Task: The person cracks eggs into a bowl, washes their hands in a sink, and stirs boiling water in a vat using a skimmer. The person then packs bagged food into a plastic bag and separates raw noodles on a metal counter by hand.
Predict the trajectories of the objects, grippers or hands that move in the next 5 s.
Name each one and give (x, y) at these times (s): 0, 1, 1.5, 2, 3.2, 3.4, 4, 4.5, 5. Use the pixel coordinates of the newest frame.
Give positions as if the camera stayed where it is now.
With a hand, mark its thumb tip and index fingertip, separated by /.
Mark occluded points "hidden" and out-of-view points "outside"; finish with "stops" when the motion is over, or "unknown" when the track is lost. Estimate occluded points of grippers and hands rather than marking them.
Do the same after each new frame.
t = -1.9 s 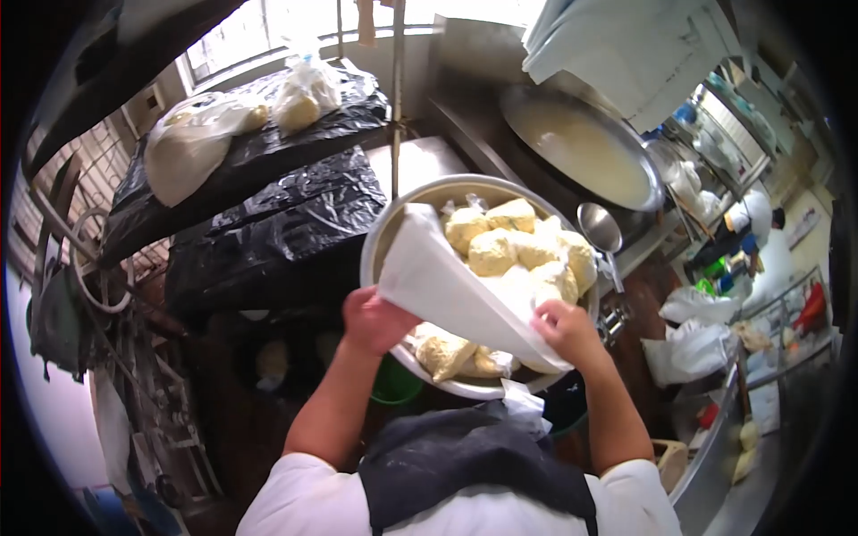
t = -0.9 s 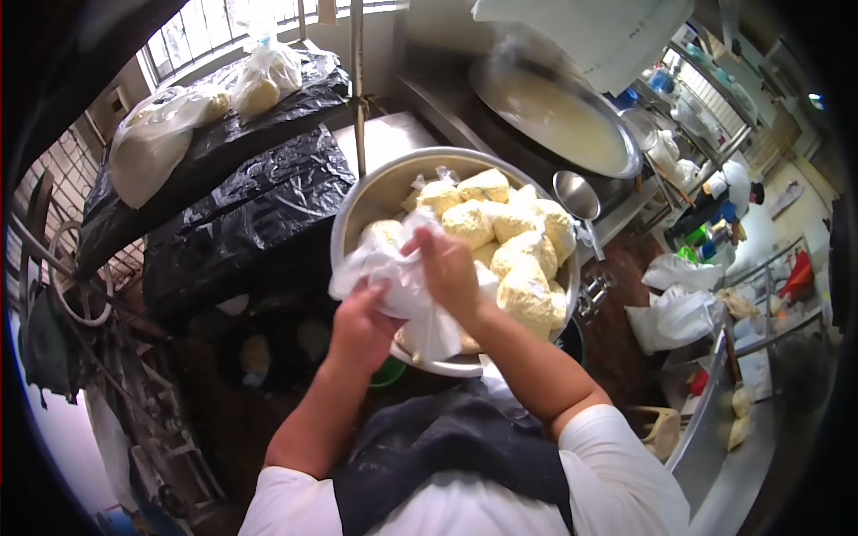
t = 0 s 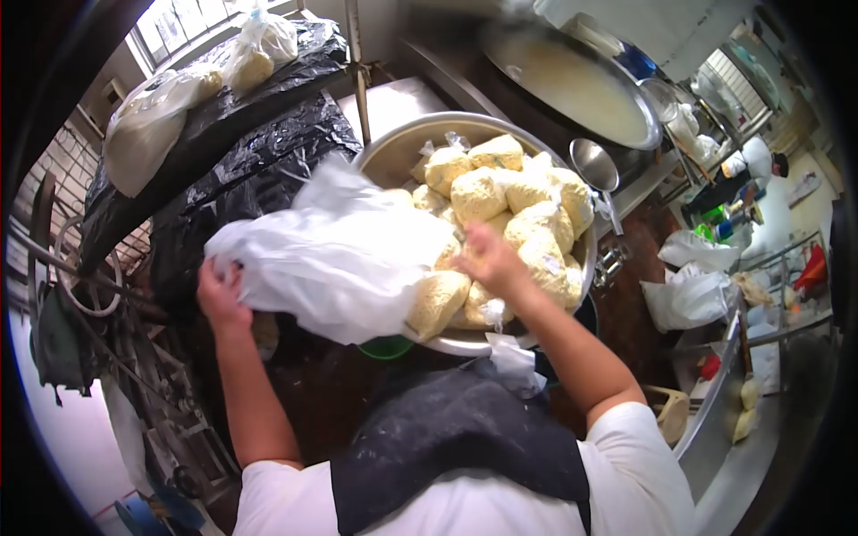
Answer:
white plastic bag: (335, 261) (295, 289) (324, 258) (470, 272) (606, 467) hidden hidden hidden hidden
clear bag of yellow noodles: (436, 303) (418, 296) (456, 289) (500, 337) hidden hidden hidden hidden hidden
pile of loose yellow noodles: hidden hidden hidden outside outside outside outside (662, 514) (665, 518)
left hand: (216, 255)/(224, 247) (218, 293)/(230, 275) (261, 259)/(260, 231) (470, 320)/(479, 267) (627, 485)/(659, 463) (643, 529)/(667, 515) (672, 491)/(682, 487) (710, 413)/(715, 412) (683, 508)/(684, 502)
right hand: (454, 264)/(468, 223) (420, 314)/(421, 277) (459, 274)/(437, 261) (479, 285)/(446, 294) outside outside (657, 529)/(657, 530) (703, 459)/(706, 458) outside

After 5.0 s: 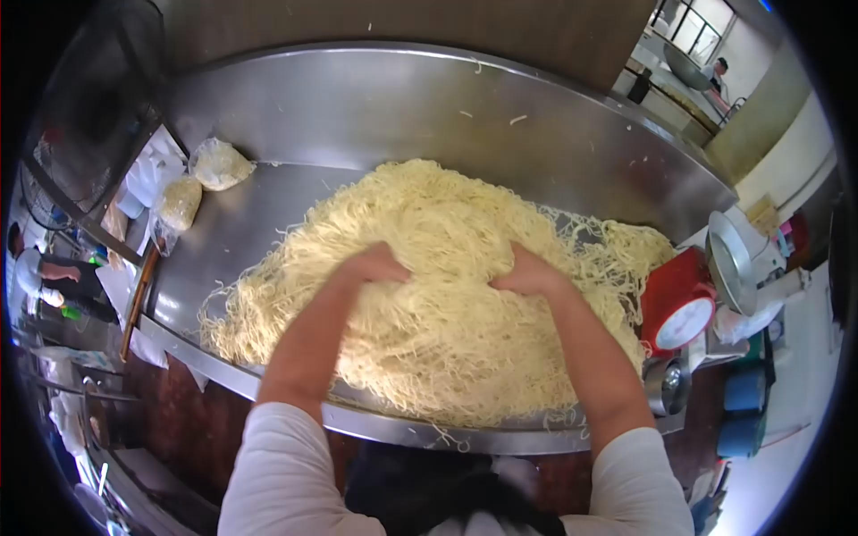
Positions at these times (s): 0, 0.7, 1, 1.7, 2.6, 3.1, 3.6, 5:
pile of loose yellow noodles: (436, 295) (347, 272) (374, 282) (426, 231) (405, 297) (406, 272) (391, 273) (361, 266)
left hand: (404, 279)/(386, 249) (184, 230)/(193, 219) (250, 223)/(242, 199) (253, 117)/(274, 110) (427, 280)/(427, 268) (366, 257)/(359, 245) (340, 195)/(342, 192) (274, 226)/(270, 216)
right hand: (496, 265)/(502, 244) (239, 208)/(244, 175) (501, 192)/(507, 181) (520, 133)/(498, 131) (459, 383)/(467, 368) (522, 343)/(526, 320) (447, 221)/(457, 213) (399, 232)/(404, 225)

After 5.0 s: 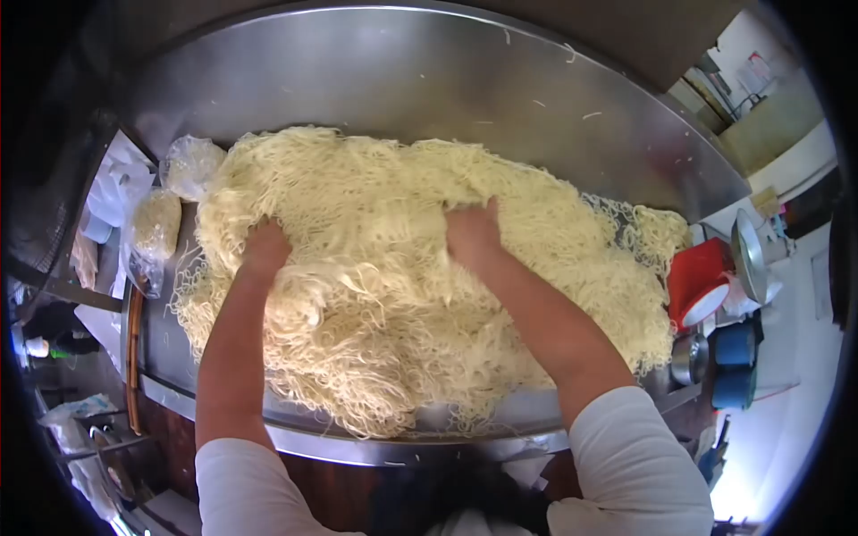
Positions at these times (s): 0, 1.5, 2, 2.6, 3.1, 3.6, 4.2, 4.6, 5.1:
pile of loose yellow noodles: (402, 275) (482, 287) (449, 287) (444, 287) (466, 289) (460, 285) (488, 293) (487, 290) (499, 298)
left hand: (287, 239)/(277, 226) (581, 376)/(555, 361) (393, 289)/(363, 262) (278, 271)/(262, 251) (371, 329)/(373, 294) (400, 389)/(390, 361) (380, 423)/(364, 406) (420, 402)/(410, 383) (313, 371)/(291, 332)
right hand: (455, 237)/(455, 226) (588, 278)/(589, 270) (549, 268)/(550, 249) (558, 239)/(564, 235) (516, 272)/(518, 259) (510, 366)/(502, 351) (527, 402)/(522, 383) (534, 376)/(529, 357) (558, 371)/(554, 349)

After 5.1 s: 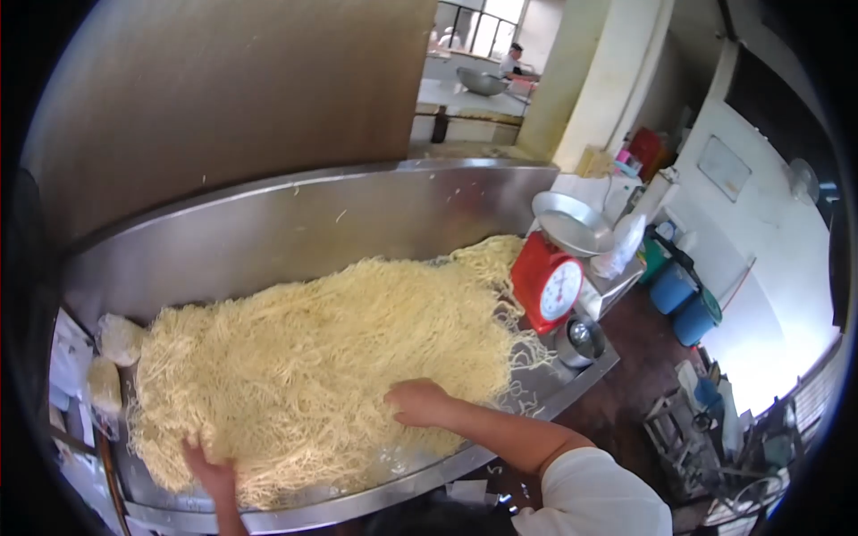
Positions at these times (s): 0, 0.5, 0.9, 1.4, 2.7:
pile of loose yellow noodles: (322, 375) (317, 376) (321, 378) (311, 381) (263, 388)
left hand: (225, 463)/(200, 435) (243, 479)/(223, 461) (259, 449)/(243, 437) (406, 452)/(388, 434) (192, 375)/(178, 371)
right hand: (398, 413)/(389, 398) (410, 391)/(408, 382) (421, 404)/(417, 381) (437, 372)/(441, 355) (305, 338)/(317, 321)

